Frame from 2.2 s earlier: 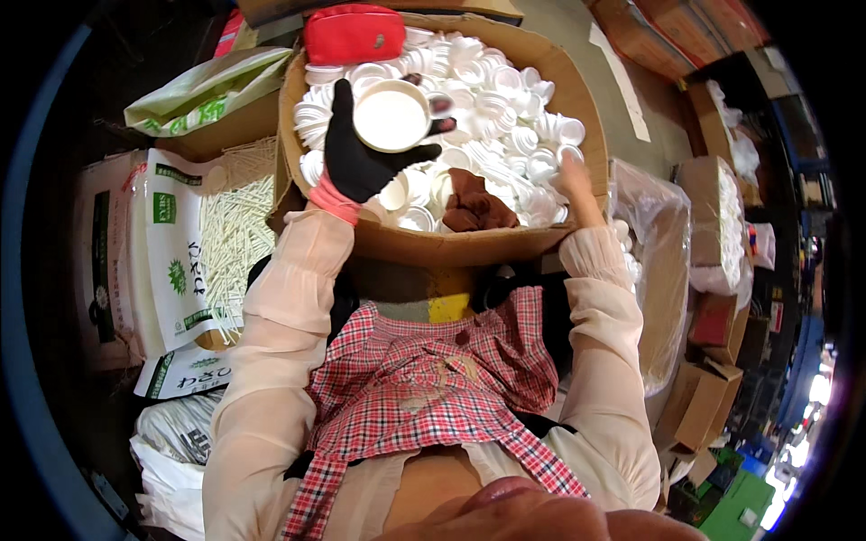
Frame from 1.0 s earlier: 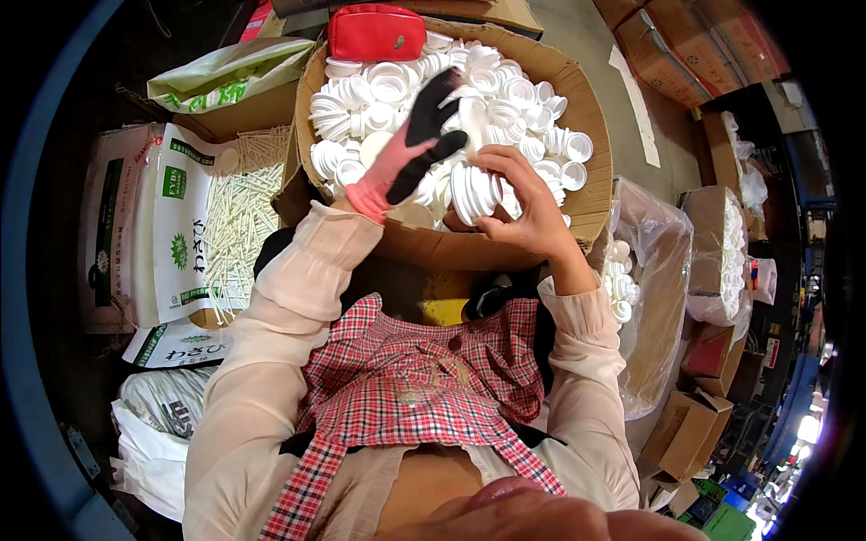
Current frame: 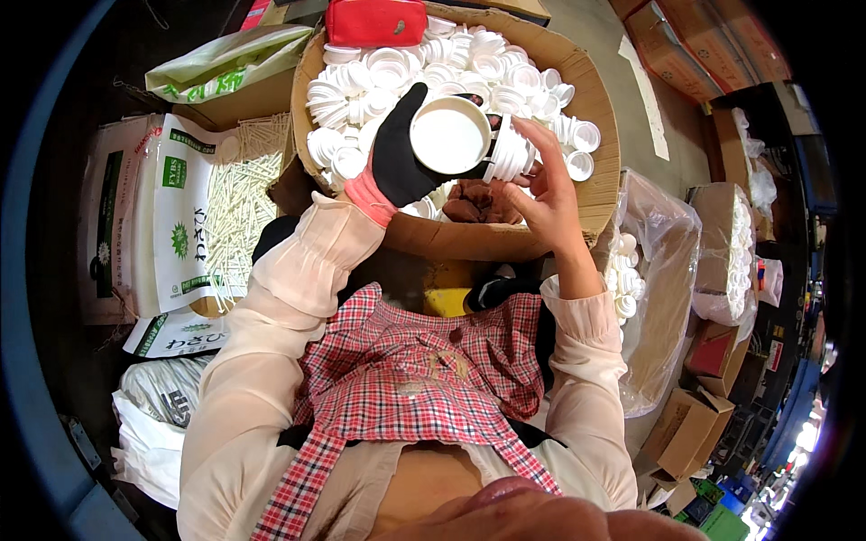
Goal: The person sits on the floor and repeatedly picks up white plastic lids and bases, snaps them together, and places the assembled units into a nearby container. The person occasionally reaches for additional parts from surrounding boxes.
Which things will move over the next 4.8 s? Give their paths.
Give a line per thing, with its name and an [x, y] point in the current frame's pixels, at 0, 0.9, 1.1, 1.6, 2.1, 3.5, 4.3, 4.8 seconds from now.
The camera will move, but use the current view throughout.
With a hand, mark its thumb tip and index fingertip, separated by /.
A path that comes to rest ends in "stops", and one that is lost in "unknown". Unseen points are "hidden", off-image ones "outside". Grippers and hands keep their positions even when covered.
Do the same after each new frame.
cream round lid: [449, 135] [456, 149] [461, 142] [485, 161] [622, 299] hidden hidden hidden
white threaded plastic base: [509, 150] [475, 154] [480, 148] [504, 172] [623, 300] hidden hidden hidden
cream round lid: hidden [381, 138] [381, 138] [381, 138] hidden [347, 88] [383, 98] [435, 139]
white threaded plastic base: hidden hidden hidden hidden hidden [328, 76] [492, 115] [466, 175]
left hand: [458, 136]/[470, 107] [481, 163]/[493, 115] [483, 156]/[494, 112] [492, 174]/[491, 132] [449, 115]/[464, 107] [315, 78]/[329, 58] [303, 66]/[387, 54] [405, 80]/[446, 109]
right hand: [499, 179]/[520, 117] [476, 187]/[483, 131] [479, 184]/[495, 126] [544, 122]/[499, 139] [618, 291]/[623, 297] [347, 101]/[352, 79] [515, 129]/[494, 89] [485, 199]/[455, 170]

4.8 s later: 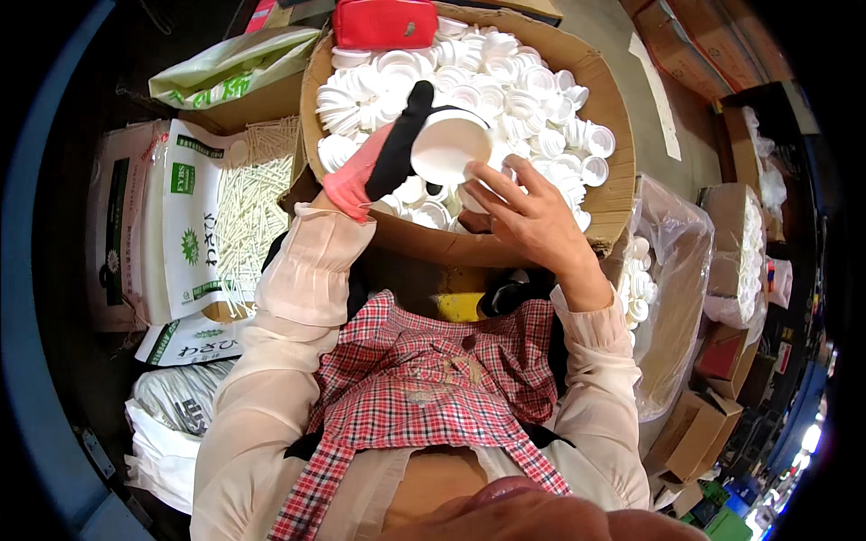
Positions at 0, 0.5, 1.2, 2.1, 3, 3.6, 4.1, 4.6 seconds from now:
cream round lid: [451, 147] [432, 112] [475, 151] [485, 162] [605, 319] hidden hidden hidden
white threaded plastic base: [484, 188] [528, 161] [493, 160] [506, 172] [611, 320] hidden hidden hidden
cream round lid: hidden hidden hidden hidden hidden hidden [378, 108] [413, 114]
left hand: [422, 90]/[464, 119] [392, 78]/[453, 69] [495, 186]/[491, 108] [513, 193]/[510, 125] [440, 127]/[452, 112] [401, 97]/[414, 79] [377, 111]/[382, 98] [427, 133]/[430, 85]
right hand: [503, 213]/[474, 185] [550, 185]/[547, 127] [478, 194]/[510, 140] [565, 129]/[503, 136] [606, 318]/[618, 323] [472, 181]/[475, 167] [441, 150]/[447, 151] [498, 133]/[507, 139]

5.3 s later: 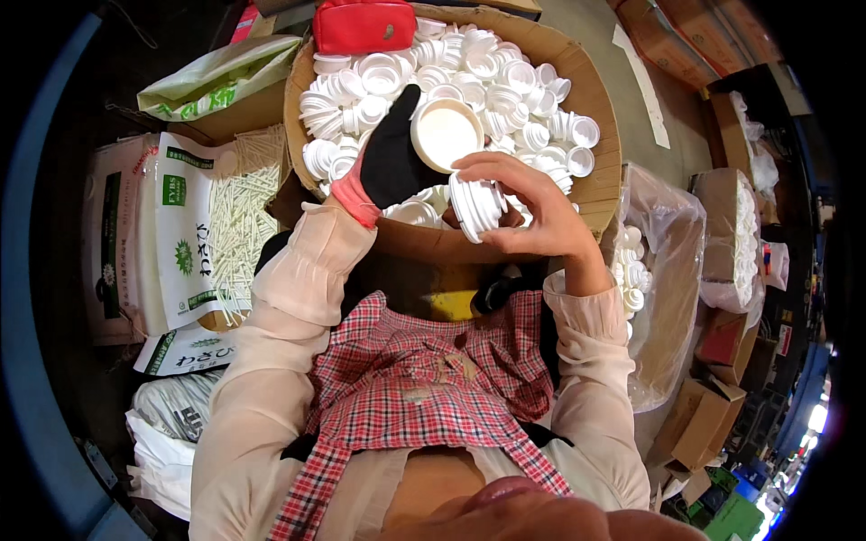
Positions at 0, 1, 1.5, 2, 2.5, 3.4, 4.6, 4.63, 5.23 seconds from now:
cream round lid: [447, 134] [444, 144] [460, 154] [460, 159] [598, 326] hidden hidden hidden hidden
white threaded plastic base: [478, 204] [464, 146] [477, 160] [468, 164] [599, 325] hidden hidden hidden hidden
cream round lid: hidden hidden hidden hidden hidden hidden [396, 110] [402, 111] [456, 150]
white threaded plastic base: hidden hidden hidden hidden hidden hidden [489, 126] [490, 126] [476, 155]
left hand: [421, 112]/[455, 104] [461, 149]/[461, 96] [482, 176]/[482, 110] [455, 150]/[464, 108] [427, 130]/[450, 114] [394, 98]/[409, 90] [363, 85]/[413, 66] [366, 85]/[418, 69] [481, 176]/[479, 120]
right hand: [491, 232]/[468, 176] [467, 180]/[476, 124] [531, 125]/[496, 114] [470, 182]/[474, 138] [588, 329]/[607, 327] [456, 180]/[457, 173] [506, 151]/[507, 100] [511, 151]/[511, 101] [478, 187]/[478, 135]

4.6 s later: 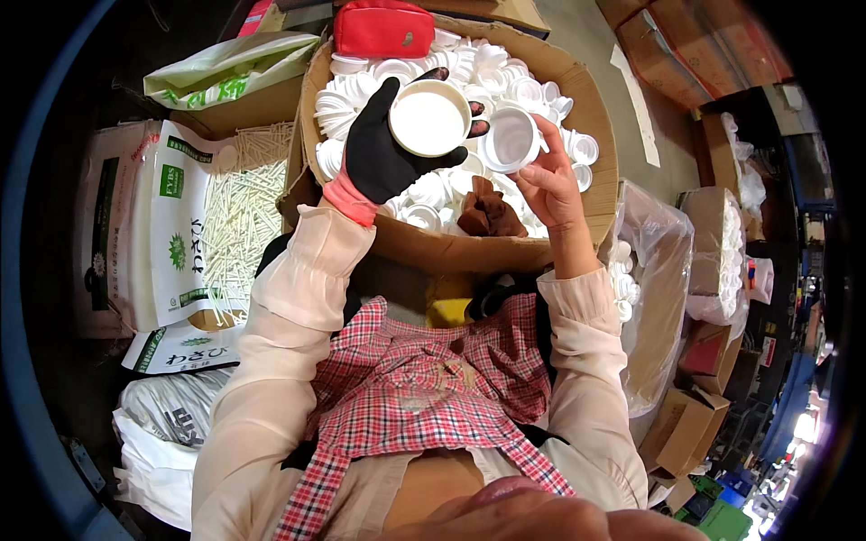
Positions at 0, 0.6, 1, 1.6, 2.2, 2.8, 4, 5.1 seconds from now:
cream round lid: [430, 118] [479, 160] [476, 159] [487, 173] [611, 230] [622, 311] hidden hidden
white threaded plastic base: [509, 139] [497, 165] [492, 163] [506, 179] [619, 242] [623, 311] hidden hidden
cream round lid: hidden hidden hidden hidden hidden hidden [397, 93] [444, 123]
left hand: [400, 89]/[448, 79] [500, 186]/[502, 133] [493, 181]/[500, 126] [512, 190]/[512, 135] [455, 139]/[476, 119] [430, 131]/[446, 123] [402, 104]/[407, 99] [453, 123]/[464, 90]
right hand: [528, 165]/[529, 118] [495, 196]/[505, 148] [492, 193]/[502, 147] [556, 134]/[500, 143] [608, 257]/[627, 233] [606, 302]/[620, 301] [448, 142]/[434, 133] [546, 186]/[550, 132]

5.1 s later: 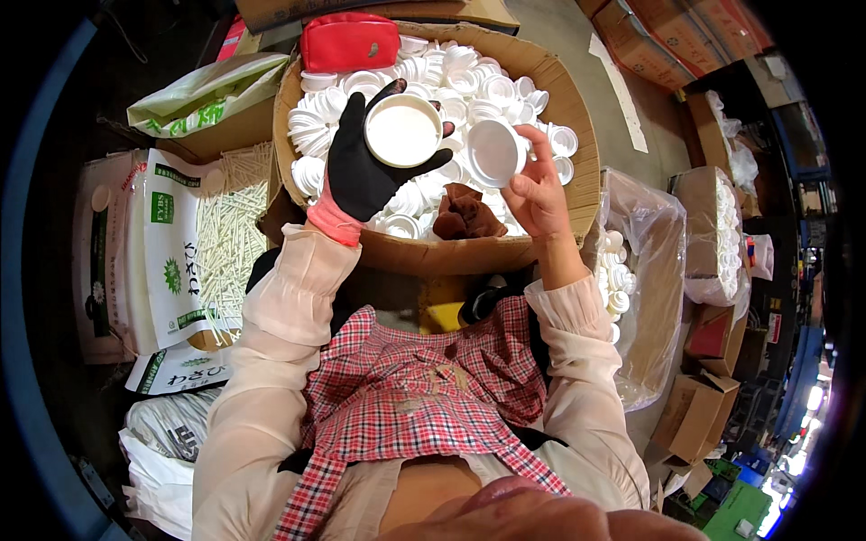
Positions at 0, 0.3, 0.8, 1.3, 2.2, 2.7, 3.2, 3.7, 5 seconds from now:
cream round lid: [403, 130] [428, 150] [431, 156] [451, 177] [471, 159] [468, 194] [469, 179] [431, 154] [456, 192]
white threaded plastic base: [494, 153] [465, 162] [451, 158] [471, 180] [479, 164] [483, 196] [484, 182] [438, 152] [461, 189]
brown cloth: [467, 215] [467, 215] [467, 215] [467, 215] [467, 215] [467, 215] [467, 215] [467, 215] [475, 179]
left hand: [409, 130]/[422, 94] [444, 163]/[442, 121] [450, 178]/[445, 119] [470, 196]/[472, 132] [477, 186]/[469, 154] [479, 218]/[469, 184] [471, 200]/[460, 167] [441, 171]/[432, 138] [467, 212]/[468, 178]
right hand: [513, 182]/[515, 127] [465, 200]/[477, 147] [452, 191]/[457, 142] [512, 131]/[475, 138] [504, 154]/[497, 141] [505, 135]/[484, 173] [517, 127]/[483, 158] [481, 149]/[479, 159] [486, 185]/[468, 173]

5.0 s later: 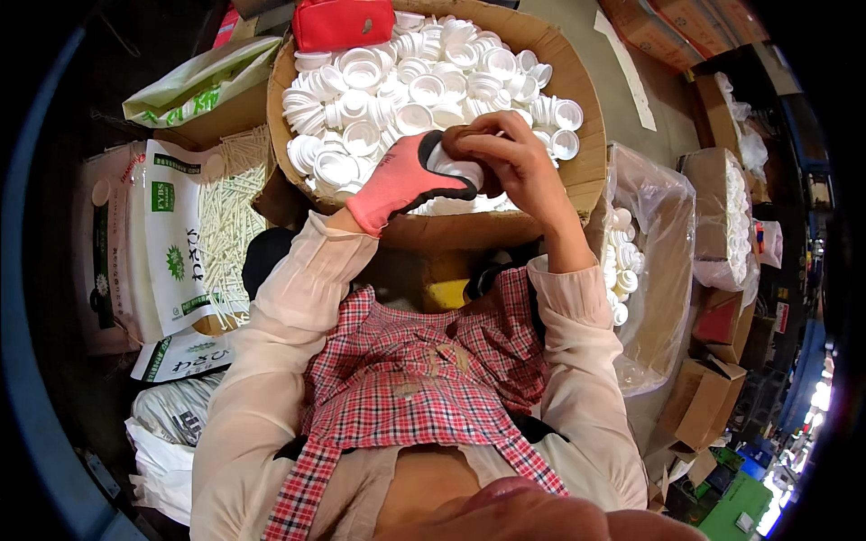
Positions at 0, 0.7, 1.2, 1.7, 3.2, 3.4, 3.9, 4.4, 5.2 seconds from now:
cream round lid: [453, 165] [432, 108] [456, 136] [618, 294] hidden hidden hidden hidden hidden
white threaded plastic base: [459, 162] [435, 109] [455, 139] [619, 293] hidden hidden hidden hidden hidden
brown cloth: [474, 151] [472, 156] [460, 169] stops
cream round lid: hidden hidden hidden hidden [302, 284] [298, 276] [248, 246] [402, 157] [402, 157]
cream round lid: hidden hidden hidden hidden hidden hidden [255, 255] [425, 179] [425, 179]
cream round lid: [214, 168] [214, 168] [214, 168] [214, 168] [214, 168] [214, 168] [214, 168] [214, 165] [139, 177]
left hand: [465, 185]/[466, 151] [415, 111]/[429, 106] [442, 141]/[443, 124] [432, 139]/[439, 137] [279, 306]/[254, 297] [306, 281]/[279, 272] [245, 241]/[235, 235] [212, 161]/[203, 161] [128, 175]/[115, 178]
right hand: [485, 157]/[465, 145] [475, 160]/[472, 141] [455, 187]/[481, 145] [615, 282]/[620, 287] [438, 191]/[440, 196] [437, 192]/[439, 198] [431, 192]/[434, 197] [433, 203]/[435, 211] [433, 208]/[444, 222]

